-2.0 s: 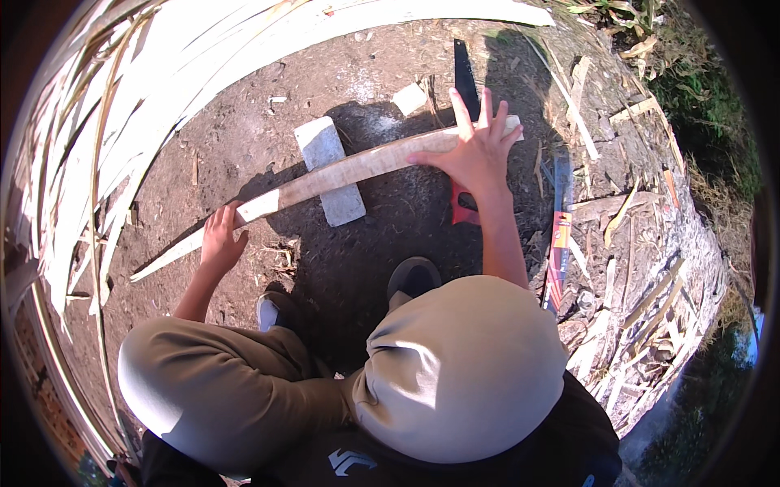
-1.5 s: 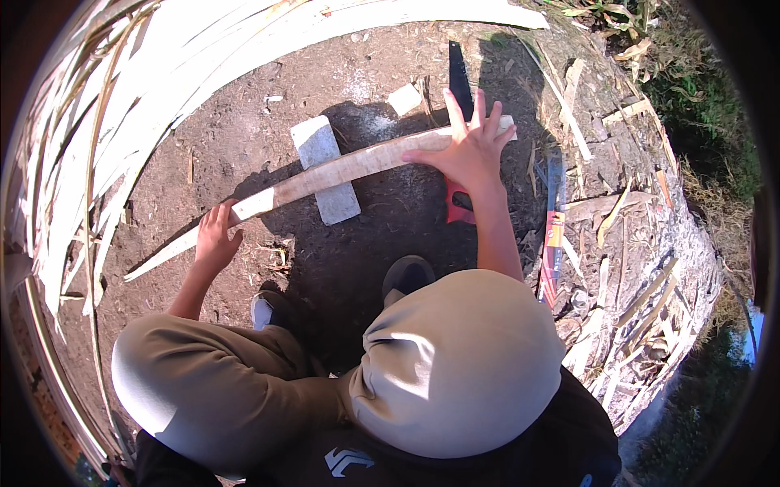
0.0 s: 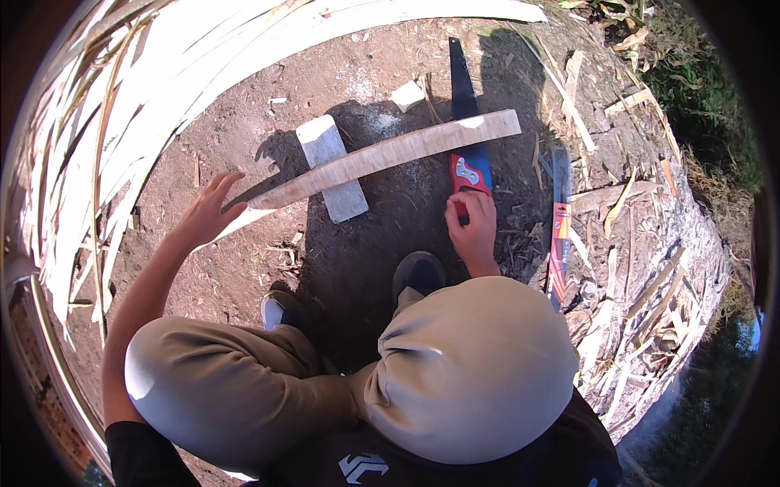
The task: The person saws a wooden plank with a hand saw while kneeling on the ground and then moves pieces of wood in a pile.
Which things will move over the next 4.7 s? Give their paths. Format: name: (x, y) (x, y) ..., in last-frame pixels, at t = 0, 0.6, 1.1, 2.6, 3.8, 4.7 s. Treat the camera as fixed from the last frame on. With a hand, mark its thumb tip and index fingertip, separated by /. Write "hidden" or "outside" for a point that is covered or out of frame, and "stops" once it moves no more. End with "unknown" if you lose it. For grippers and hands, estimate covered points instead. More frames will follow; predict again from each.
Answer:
hand saw with red handle: (469, 152) (469, 152) (469, 152) (516, 178) (361, 70) (353, 101)
left hand: (243, 205)/(241, 176) (299, 177)/(305, 150) (316, 196)/(324, 162) (289, 203)/(303, 171) (231, 249)/(214, 227) (241, 243)/(229, 219)
right hand: (451, 206)/(456, 200) (440, 100)/(437, 82) (408, 92)/(401, 91) (499, 220)/(511, 216) (404, 114)/(412, 103) (394, 141)/(402, 134)

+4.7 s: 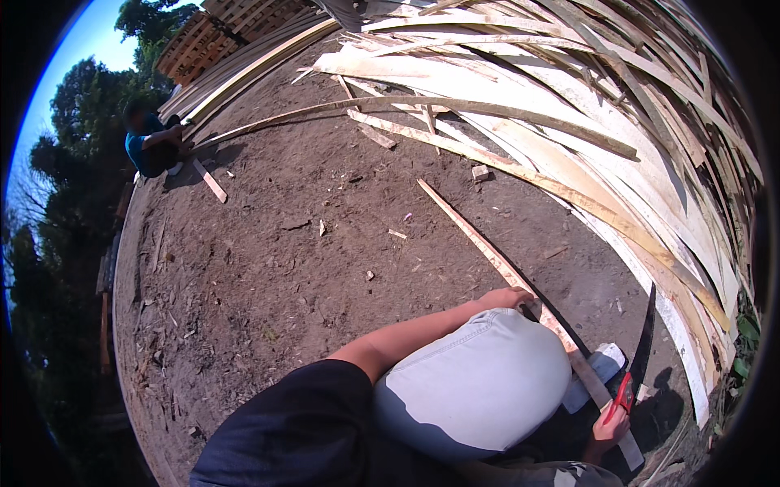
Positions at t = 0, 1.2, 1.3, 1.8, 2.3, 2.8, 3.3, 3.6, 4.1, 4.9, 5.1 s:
hand saw with red handle: (634, 365) (663, 366) (674, 369) (594, 383) (311, 124) (268, 101) (273, 118) (267, 110) (257, 128) (251, 122) (249, 136)
left hand: (518, 317)/(533, 298) (430, 332)/(429, 326) (387, 338)/(383, 335) (210, 285)/(221, 276) (188, 212)/(197, 206) (206, 158)/(214, 156) (223, 150)/(228, 151) (244, 131)/(249, 130) (259, 150)/(262, 151) (252, 138)/(253, 136) (246, 148)/(247, 147)
right hand: (613, 403)/(618, 405) (645, 414)/(654, 414) (657, 411)/(665, 412) (595, 426)/(590, 438) (269, 118)/(279, 129) (260, 114)/(261, 112) (263, 131)/(265, 128) (255, 118)/(259, 118) (256, 139)/(257, 138) (247, 131)/(250, 130) (248, 145)/(249, 143)

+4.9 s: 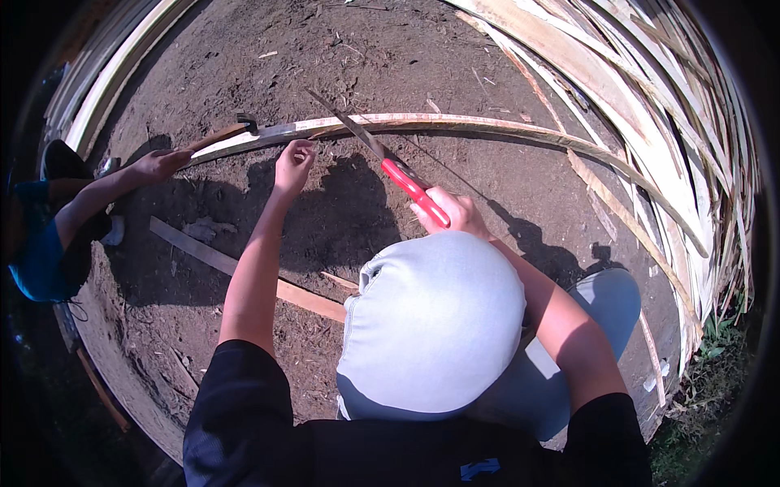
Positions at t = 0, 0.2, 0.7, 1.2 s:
hand saw with red handle: (377, 150) (355, 178) (377, 170) (433, 157)
left hand: (313, 154)/(310, 145) (310, 184)/(309, 179) (274, 282)/(263, 285) (334, 301)/(334, 288)
right hand: (417, 209)/(427, 205) (402, 231)/(404, 225) (423, 223)/(426, 217) (468, 211)/(479, 212)

